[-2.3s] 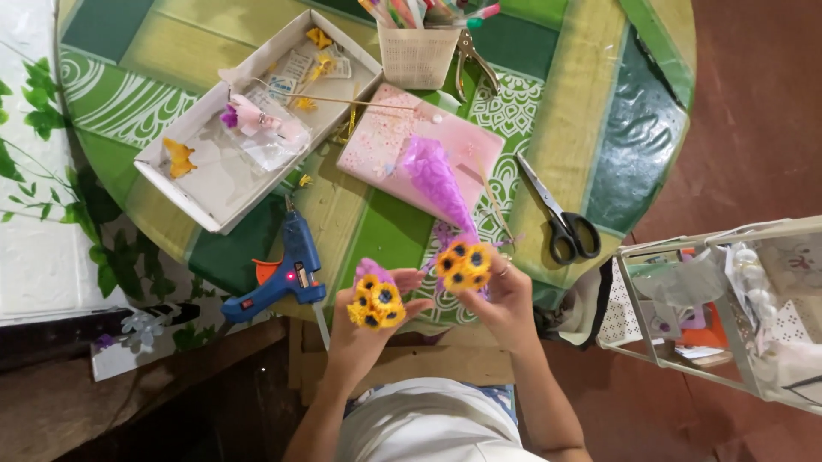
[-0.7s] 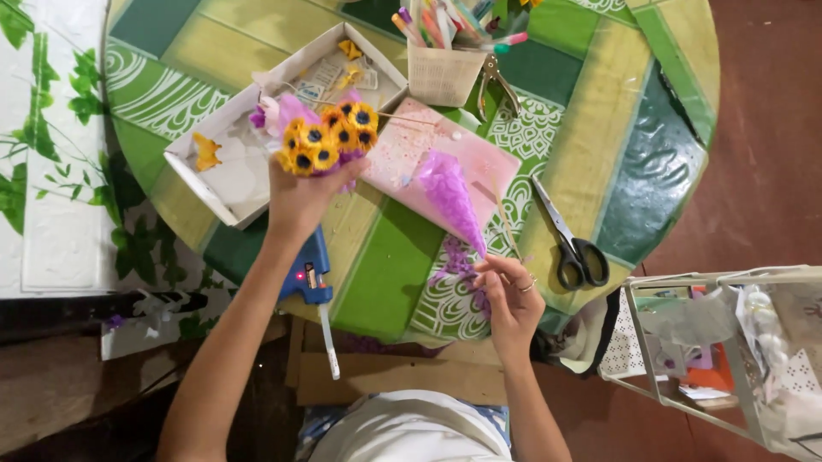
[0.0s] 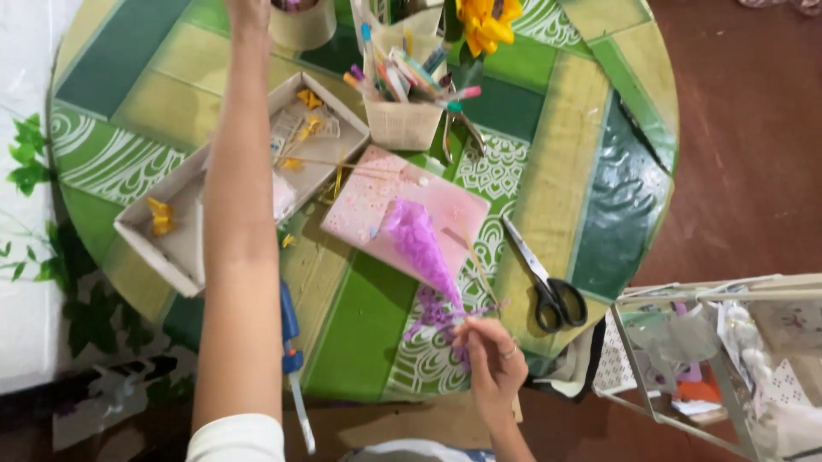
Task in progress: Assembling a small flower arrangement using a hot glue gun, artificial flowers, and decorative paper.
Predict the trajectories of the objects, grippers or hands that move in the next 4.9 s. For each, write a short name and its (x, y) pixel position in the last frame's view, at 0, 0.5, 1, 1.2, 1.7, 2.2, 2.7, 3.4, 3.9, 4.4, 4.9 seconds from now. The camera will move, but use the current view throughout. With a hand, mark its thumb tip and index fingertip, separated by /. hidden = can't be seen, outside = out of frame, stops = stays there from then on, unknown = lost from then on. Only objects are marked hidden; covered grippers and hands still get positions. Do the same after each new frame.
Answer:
right hand: (470, 337)/(468, 321) (472, 341)/(470, 320) (468, 343)/(464, 323) (468, 345)/(462, 326) (469, 346)/(465, 325) (469, 345)/(465, 324) (470, 347)/(467, 325) (469, 364)/(467, 343) (436, 459)/(438, 432) (430, 459)/(438, 430) (422, 301)/(442, 259)

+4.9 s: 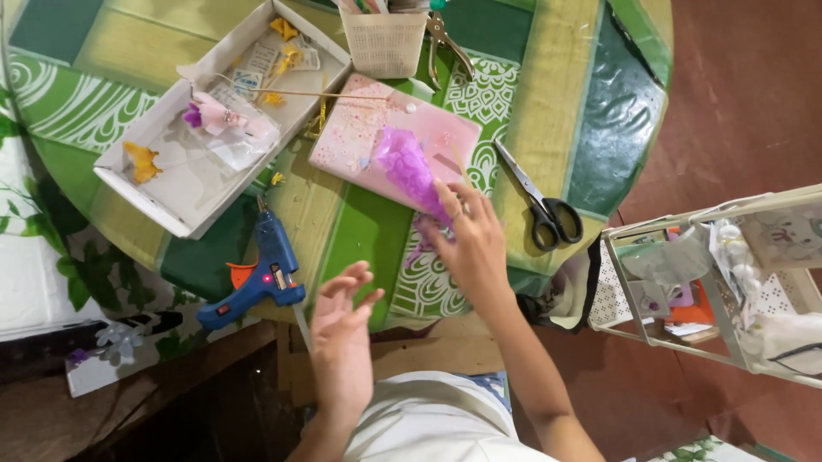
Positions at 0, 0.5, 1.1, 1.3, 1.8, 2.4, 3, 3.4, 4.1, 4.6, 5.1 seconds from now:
purple patterned paper cone: (411, 171) (391, 277) (414, 296) (425, 331) (423, 307) (421, 314) (417, 317) (412, 317) (423, 323) (429, 321) (429, 319)
left hand: (368, 318)/(356, 283) (413, 293)/(377, 245) (426, 303)/(400, 265) (448, 322)/(414, 270) (427, 336)/(398, 327) (441, 333)/(430, 339) (439, 332)/(436, 331) (427, 331)/(426, 325) (445, 332)/(440, 335) stops
right hand: (424, 226)/(442, 182) (440, 308)/(436, 284) (436, 311)/(444, 286) (452, 321)/(460, 309) (453, 322)/(461, 317) (442, 321)/(444, 309) (443, 314)/(445, 311) (426, 336)/(433, 314) (444, 315)/(449, 316) (452, 308)/(452, 312) (454, 304)/(454, 308)

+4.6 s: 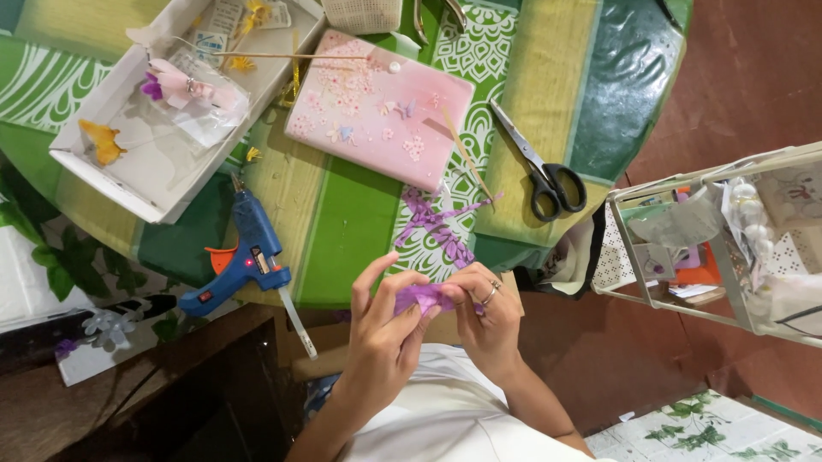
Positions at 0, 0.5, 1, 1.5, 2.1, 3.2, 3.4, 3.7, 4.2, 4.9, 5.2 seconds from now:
purple patterned paper cone: (420, 299) (421, 297) (420, 294) (417, 216) stops
black-handled scissors: (542, 169) (542, 169) (542, 169) (541, 180) (580, 179) (460, 383) (455, 378) (448, 368) (445, 362) (436, 356) (435, 351)
purple floral paper sheet: hidden hidden hidden hidden (390, 312) (402, 329) stops
left hand: (435, 312)/(432, 316) (433, 316)/(428, 317) (425, 300)/(419, 293) (384, 246)/(380, 229) (346, 311)/(333, 290) (387, 353)/(366, 318) (383, 361)/(359, 325) stops
right hand: (443, 285)/(443, 290) (445, 281)/(446, 286) (463, 282)/(451, 273) (546, 204)/(554, 185) (592, 198)/(592, 175) (469, 395)/(461, 402) (461, 392)/(456, 397) (454, 383)/(460, 393) (450, 376)/(463, 387) (438, 367)/(451, 376) (438, 362)/(449, 370)

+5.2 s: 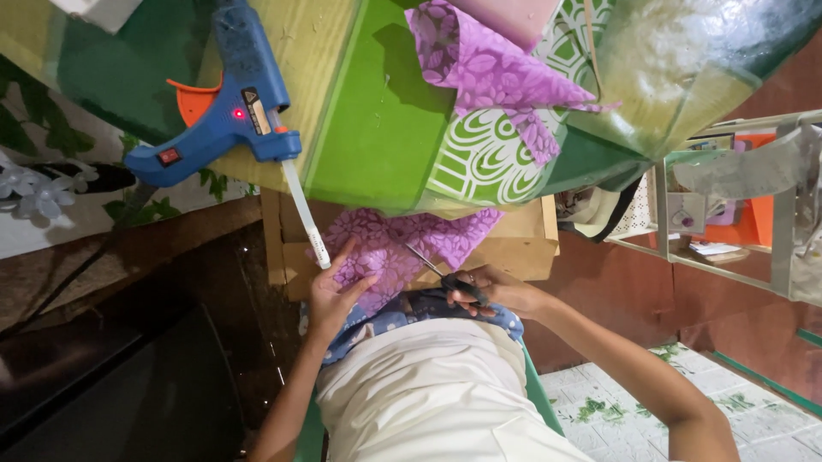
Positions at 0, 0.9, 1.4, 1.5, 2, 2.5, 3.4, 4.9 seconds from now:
black-handled scissors: (450, 281) (434, 269) (433, 265) (433, 265) (431, 263) (438, 264) (445, 268) (445, 266)
purple floral paper sheet: (402, 249) (403, 251) (408, 256) (409, 256) (407, 256) (414, 252) (411, 256) (425, 256)
left hand: (383, 284)/(359, 242) (385, 285)/(359, 243) (389, 292)/(363, 249) (388, 292)/(361, 250) (392, 293)/(361, 248) (344, 242)/(311, 212) (377, 250)/(376, 220) (390, 264)/(392, 239)
right hand: (452, 295)/(463, 305) (439, 284)/(443, 289) (436, 279)/(444, 291) (434, 279)/(443, 289) (434, 281)/(447, 289) (442, 281)/(448, 288) (453, 289)/(455, 290) (452, 286)/(472, 291)

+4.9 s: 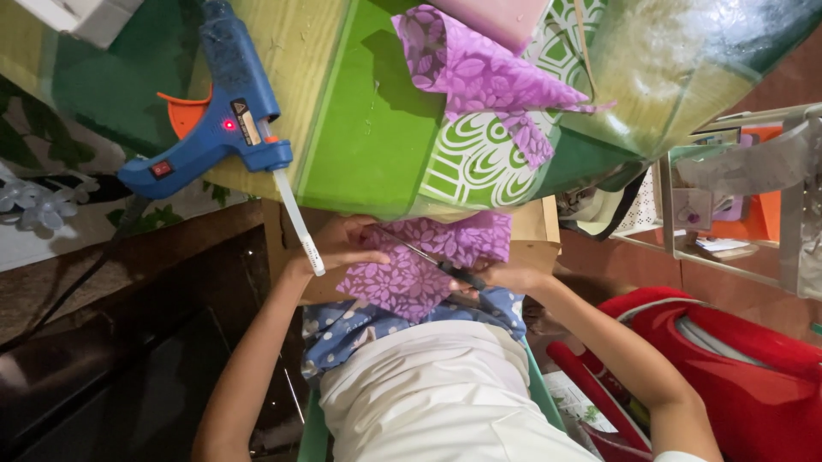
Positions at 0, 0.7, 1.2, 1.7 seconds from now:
black-handled scissors: (444, 266) (462, 298) (499, 275) (485, 283)
purple floral paper sheet: (424, 257) (442, 233) (433, 235) (427, 235)
left hand: (390, 265)/(391, 241) (355, 240)/(354, 226) (345, 288)/(328, 311) (364, 260)/(345, 246)
right hand: (451, 285)/(471, 290) (465, 313)/(482, 312) (512, 292)/(514, 288) (498, 296)/(509, 290)

